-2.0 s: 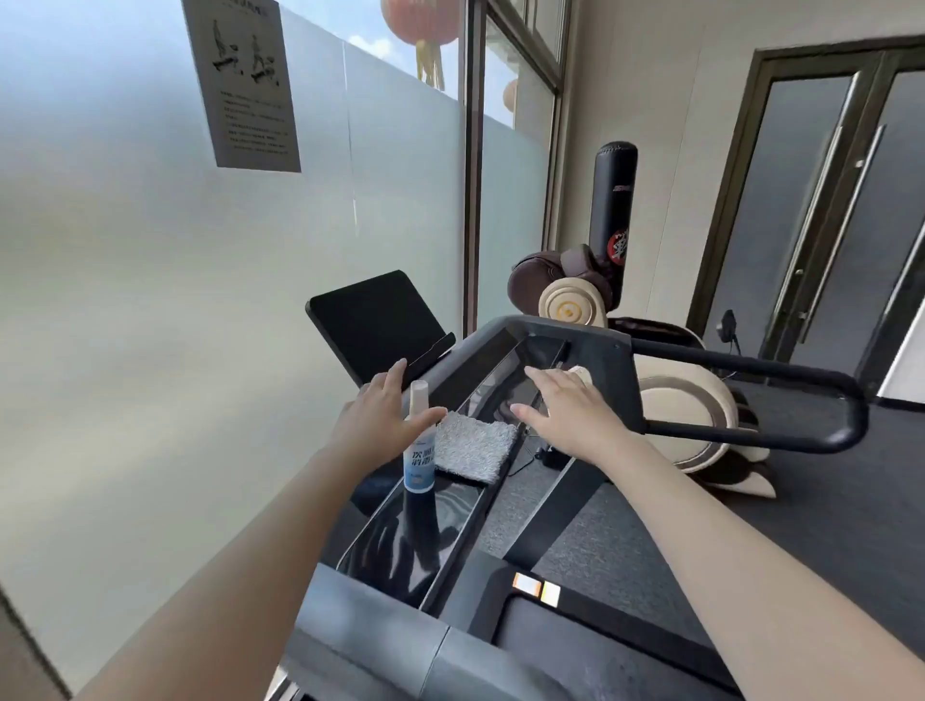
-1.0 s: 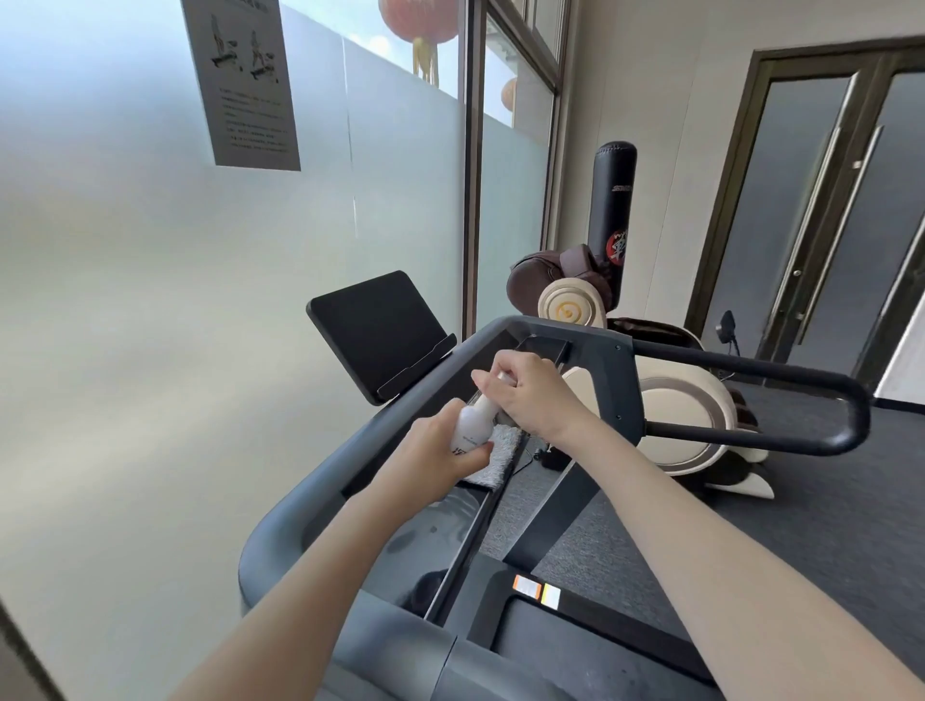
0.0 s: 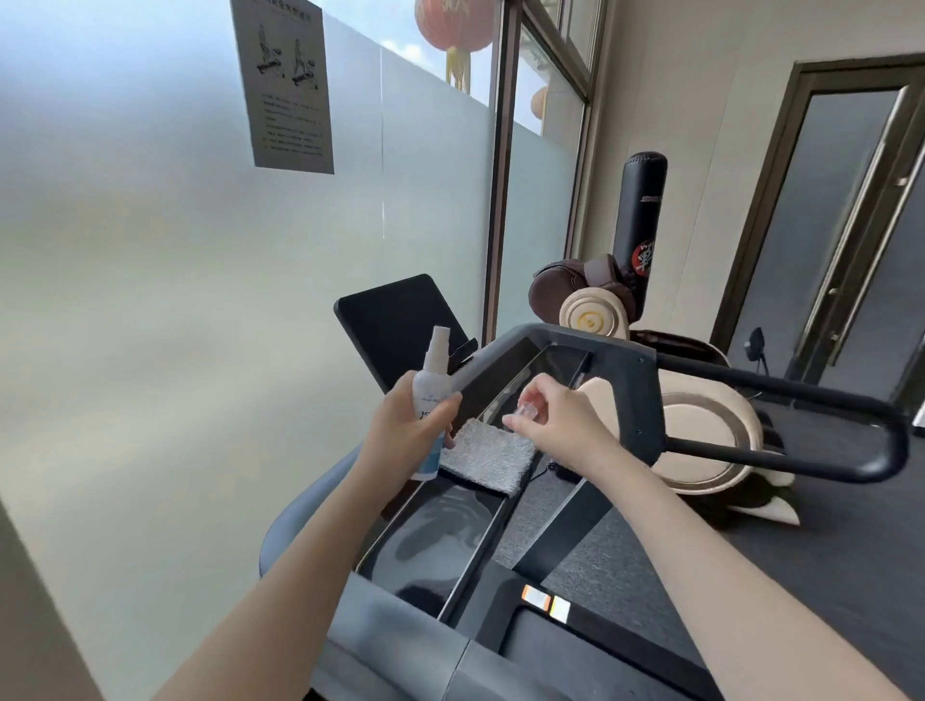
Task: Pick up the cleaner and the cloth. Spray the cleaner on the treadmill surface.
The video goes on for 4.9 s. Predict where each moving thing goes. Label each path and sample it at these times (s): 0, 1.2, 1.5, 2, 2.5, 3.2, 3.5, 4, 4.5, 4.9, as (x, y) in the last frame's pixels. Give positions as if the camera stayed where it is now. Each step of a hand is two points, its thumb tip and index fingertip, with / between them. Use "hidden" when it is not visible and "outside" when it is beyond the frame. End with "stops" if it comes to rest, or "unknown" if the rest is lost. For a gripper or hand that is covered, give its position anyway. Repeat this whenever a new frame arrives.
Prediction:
white and blue spray bottle: (431, 409) (416, 413) (417, 408) (435, 404) (479, 415) outside outside outside outside outside
small clear bottle cap: (528, 412) (447, 487) (447, 487) (447, 487) (447, 487) (447, 487) (447, 487) (447, 487) hidden hidden
gray cleaning cloth: (488, 455) (488, 455) (454, 411) (441, 386) (570, 448) hidden hidden hidden outside outside
left hand: (454, 395)/(443, 392) (436, 402)/(425, 404) (437, 399)/(425, 400) (458, 394)/(444, 395) (510, 403)/(495, 403) (765, 700)/outside outside outside outside outside
right hand: (503, 416)/(520, 407) (475, 425)/(488, 423) (475, 434)/(479, 427) (498, 393)/(505, 390) (591, 373)/(598, 369) outside outside outside outside outside

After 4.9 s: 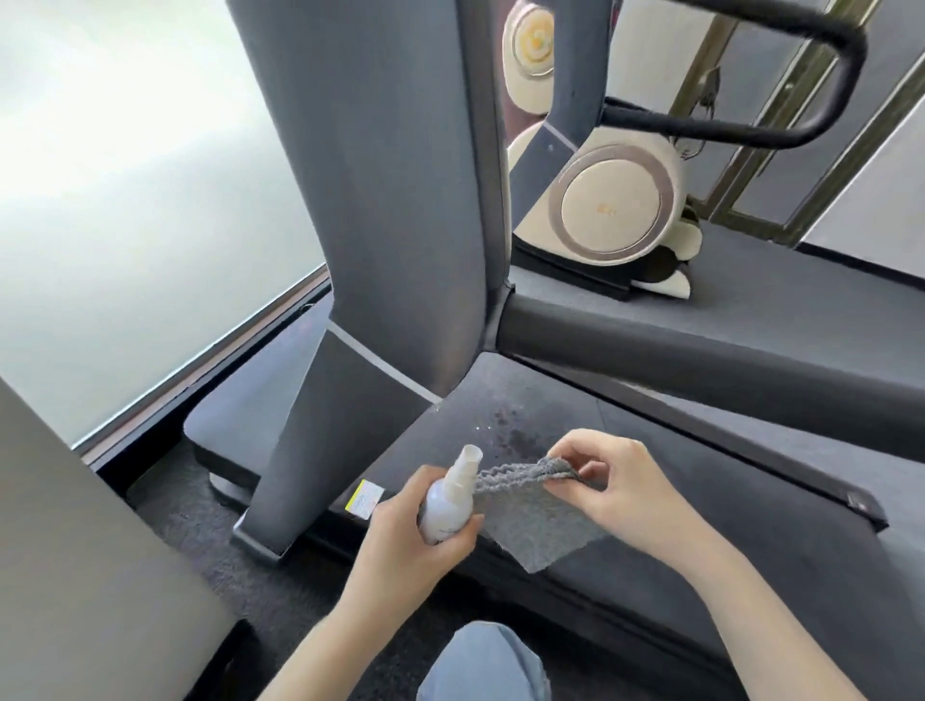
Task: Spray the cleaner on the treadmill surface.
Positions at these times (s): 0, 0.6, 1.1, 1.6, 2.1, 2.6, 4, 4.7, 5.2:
white and blue spray bottle: (448, 504) (418, 483) (402, 449) (382, 444) (371, 440) (363, 441) (442, 390) (448, 412) (415, 462)
gray cleaning cloth: (538, 513) (497, 495) (495, 458) (479, 449) (451, 435) (460, 422) (519, 406) (532, 417) (520, 443)
left hand: (479, 524)/(463, 505) (435, 483)/(423, 475) (431, 433)/(412, 437) (414, 419)/(382, 444) (406, 411)/(374, 438) (388, 411)/(371, 438) (470, 373)/(450, 390) (481, 396)/(456, 412) (451, 450)/(418, 462)
right hand: (542, 481)/(543, 481) (498, 466)/(501, 469) (492, 434)/(495, 436) (473, 428)/(478, 430) (444, 414)/(448, 416) (456, 400)/(458, 401) (518, 388)/(521, 391) (533, 398)/(535, 400) (520, 422)/(524, 424)

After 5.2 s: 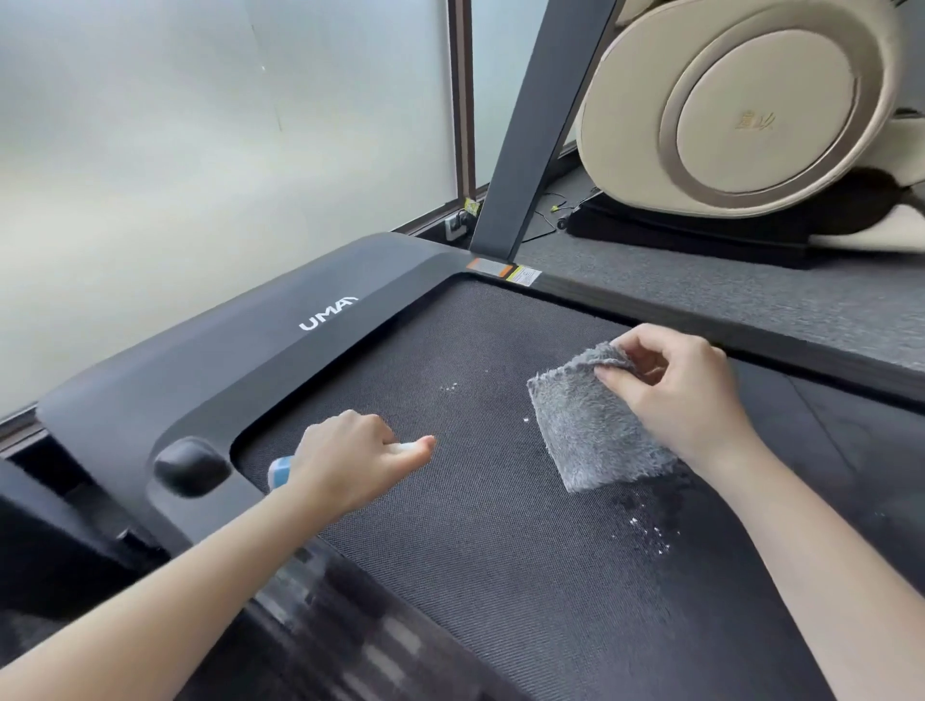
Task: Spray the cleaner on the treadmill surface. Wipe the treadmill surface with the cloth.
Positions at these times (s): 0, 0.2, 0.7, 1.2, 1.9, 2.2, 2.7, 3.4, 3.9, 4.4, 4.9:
white and blue spray bottle: (347, 461) (312, 493) (239, 453) (217, 434) (232, 406) (242, 414) (260, 421) (300, 380) (321, 378) (345, 384) (340, 388)
gray cleaning cloth: (598, 421) (574, 444) (393, 438) (344, 442) (396, 392) (336, 435) (349, 463) (389, 372) (498, 302) (415, 417) (529, 327)
left hand: (431, 438)/(361, 464) (393, 468)/(328, 491) (326, 402)/(255, 453) (293, 389)/(227, 437) (320, 373)/(248, 411) (326, 390)/(263, 425) (346, 383)/(276, 425) (359, 346)/(308, 390) (377, 351)/(324, 390) (406, 354)/(345, 394) (402, 358)/(339, 401)
right hand: (596, 368)/(606, 370) (569, 386)/(578, 387) (372, 370)/(371, 368) (320, 419)/(325, 384) (357, 396)/(364, 365) (269, 448)/(266, 413) (291, 481)/(286, 442) (365, 385)/(347, 362) (483, 305)/(480, 290) (403, 447)/(375, 420) (518, 334)/(511, 314)

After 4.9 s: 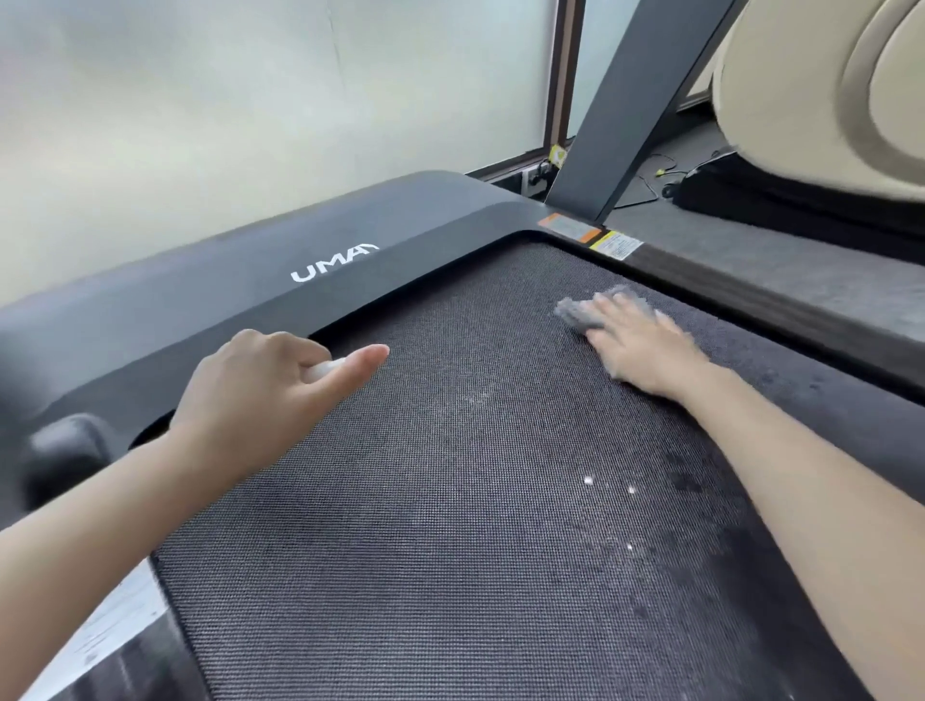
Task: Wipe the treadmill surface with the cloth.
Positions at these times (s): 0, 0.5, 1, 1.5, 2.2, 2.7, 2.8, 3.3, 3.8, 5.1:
white and blue spray bottle: (275, 389) (371, 395) (282, 434) (308, 431) (329, 430) (329, 459) (329, 465) (252, 437) (246, 427) (239, 418)
gray cleaning cloth: (613, 321) (650, 344) (336, 592) (573, 413) (623, 393) (623, 394) (624, 395) (453, 388) (614, 378) (591, 350)
left hand: (383, 355)/(286, 404) (484, 359)/(380, 398) (403, 392)/(299, 437) (427, 381)/(324, 432) (450, 399)/(350, 439) (443, 456)/(355, 475) (440, 462)/(355, 479) (360, 400)/(276, 455) (351, 384)/(264, 438) (346, 400)/(262, 434)
right hand: (594, 330)/(588, 297) (615, 343)/(612, 310) (290, 679)/(276, 584) (536, 427)/(531, 372) (586, 400)/(583, 355) (586, 401)/(582, 356) (586, 398)/(582, 354) (410, 410)/(408, 359) (576, 382)/(579, 340) (546, 344)/(559, 315)

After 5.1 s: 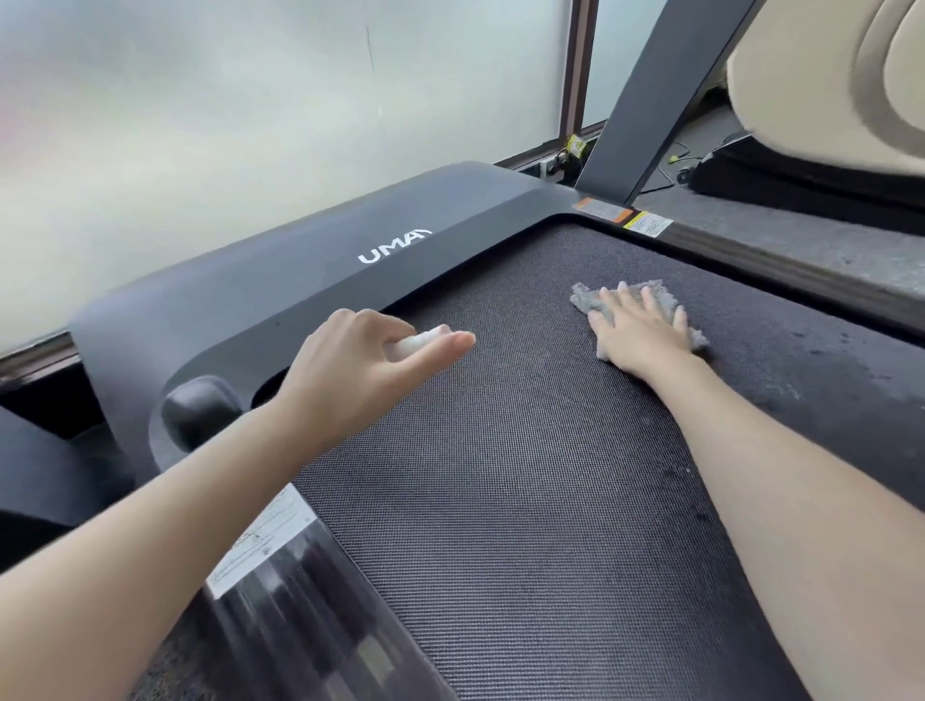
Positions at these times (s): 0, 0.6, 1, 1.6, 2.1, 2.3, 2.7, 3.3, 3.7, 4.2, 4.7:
white and blue spray bottle: (376, 358) (326, 369) (318, 353) (393, 381) (473, 350) (459, 346) (451, 360) (425, 364) (404, 370) stops
gray cleaning cloth: (634, 317) (517, 406) (475, 383) (682, 339) (690, 344) (691, 344) (679, 336) (584, 360) (545, 380) (611, 322) (562, 377)
left hand: (472, 336)/(381, 378) (436, 337)/(334, 378) (433, 320)/(326, 363) (499, 358)/(395, 393) (559, 327)/(491, 357) (550, 316)/(476, 346) (549, 333)/(459, 367) (521, 339)/(428, 381) (504, 339)/(411, 385) (504, 345)/(405, 373) (510, 351)/(411, 380)
right hand: (594, 312)/(603, 287) (488, 420)/(471, 371) (442, 405)/(432, 358) (641, 340)/(642, 309) (649, 340)/(651, 310) (648, 340)/(650, 310) (635, 332)/(638, 304) (556, 371)/(541, 329) (509, 402)/(497, 353) (578, 325)/(582, 296) (535, 389)/(519, 345)

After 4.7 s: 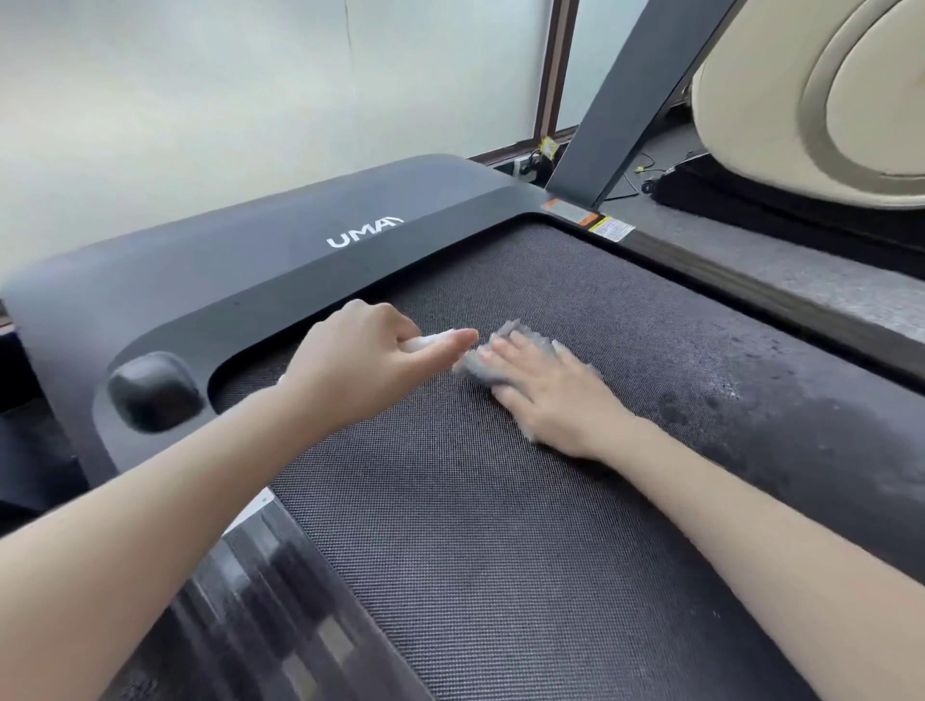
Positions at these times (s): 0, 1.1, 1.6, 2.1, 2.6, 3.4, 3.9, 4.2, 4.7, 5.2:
white and blue spray bottle: (374, 356) (325, 343) (271, 356) (333, 359) (353, 357) (287, 389) (344, 418) (388, 473) (526, 608) (521, 660)
gray cleaning cloth: (523, 369) (447, 367) (558, 327) (524, 363) (434, 438) (437, 413) (403, 481) (561, 641) outside outside
left hand: (475, 339)/(377, 364) (434, 321)/(331, 357) (386, 340)/(283, 374) (438, 345)/(346, 376) (460, 342)/(364, 374) (388, 379)/(304, 414) (452, 411)/(370, 453) (513, 472)/(387, 481) (702, 638)/(521, 609) outside/(508, 644)
right hand: (497, 379)/(484, 337) (405, 388)/(402, 340) (532, 331)/(540, 301) (506, 371)/(494, 331) (407, 476)/(387, 415) (381, 420)/(388, 371) (361, 509)/(358, 445) (518, 698)/(496, 580) outside outside/(918, 680)

